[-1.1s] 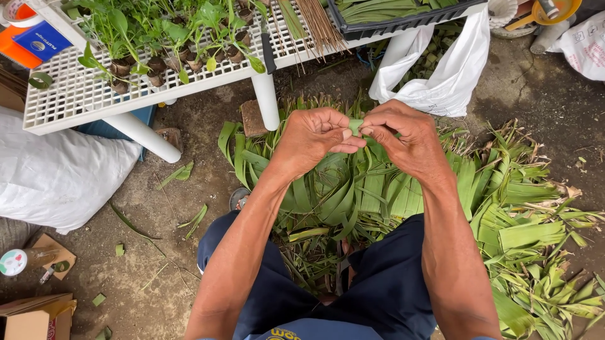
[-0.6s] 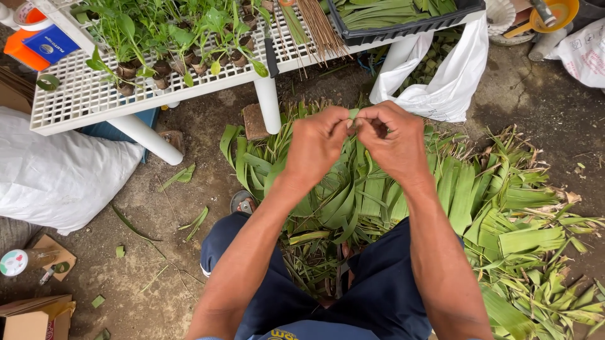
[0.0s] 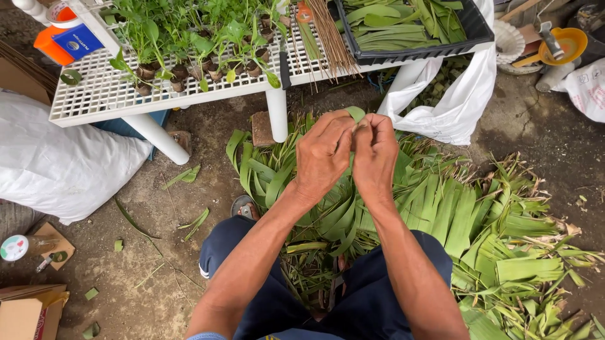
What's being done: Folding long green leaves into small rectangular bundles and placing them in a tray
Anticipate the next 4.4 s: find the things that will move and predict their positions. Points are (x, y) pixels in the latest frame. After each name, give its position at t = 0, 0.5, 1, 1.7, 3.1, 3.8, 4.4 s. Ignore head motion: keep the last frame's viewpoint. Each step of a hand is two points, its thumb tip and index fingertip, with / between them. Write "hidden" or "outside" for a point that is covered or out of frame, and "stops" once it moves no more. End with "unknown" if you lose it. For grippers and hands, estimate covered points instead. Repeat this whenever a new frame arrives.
small folded green leaf bundle: (354, 114) (355, 135) hidden hidden hidden hidden hidden
flat green leaf strip: hidden hidden hidden hidden hidden (358, 42) (305, 135)
left hand: (349, 126)/(357, 126) (338, 143)/(351, 147) outside (278, 101)/(283, 96) (319, 101)/(322, 110) (296, 72)/(305, 66) (318, 101)/(332, 105)
right hand: (367, 124)/(358, 126) (384, 117)/(379, 116) (415, 123)/(413, 118) (412, 26)/(411, 15) outside (384, 31)/(361, 23) (318, 140)/(285, 141)

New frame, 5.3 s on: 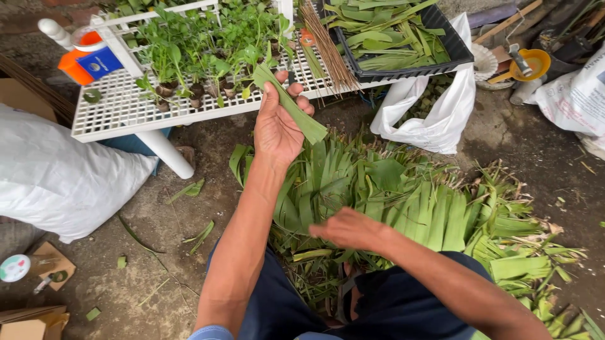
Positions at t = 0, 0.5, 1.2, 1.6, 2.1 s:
flat green leaf strip: (290, 105) (316, 126) (331, 132) (356, 126) (346, 143)
left hand: (269, 85)/(285, 74) (317, 104)/(323, 95) (336, 114)/(354, 118) (365, 131)/(372, 129) (361, 141)/(363, 135)
right hand: (331, 231)/(314, 229) (369, 182)/(345, 171) (410, 127)/(390, 126) (420, 115)/(400, 106) (386, 124)/(385, 111)

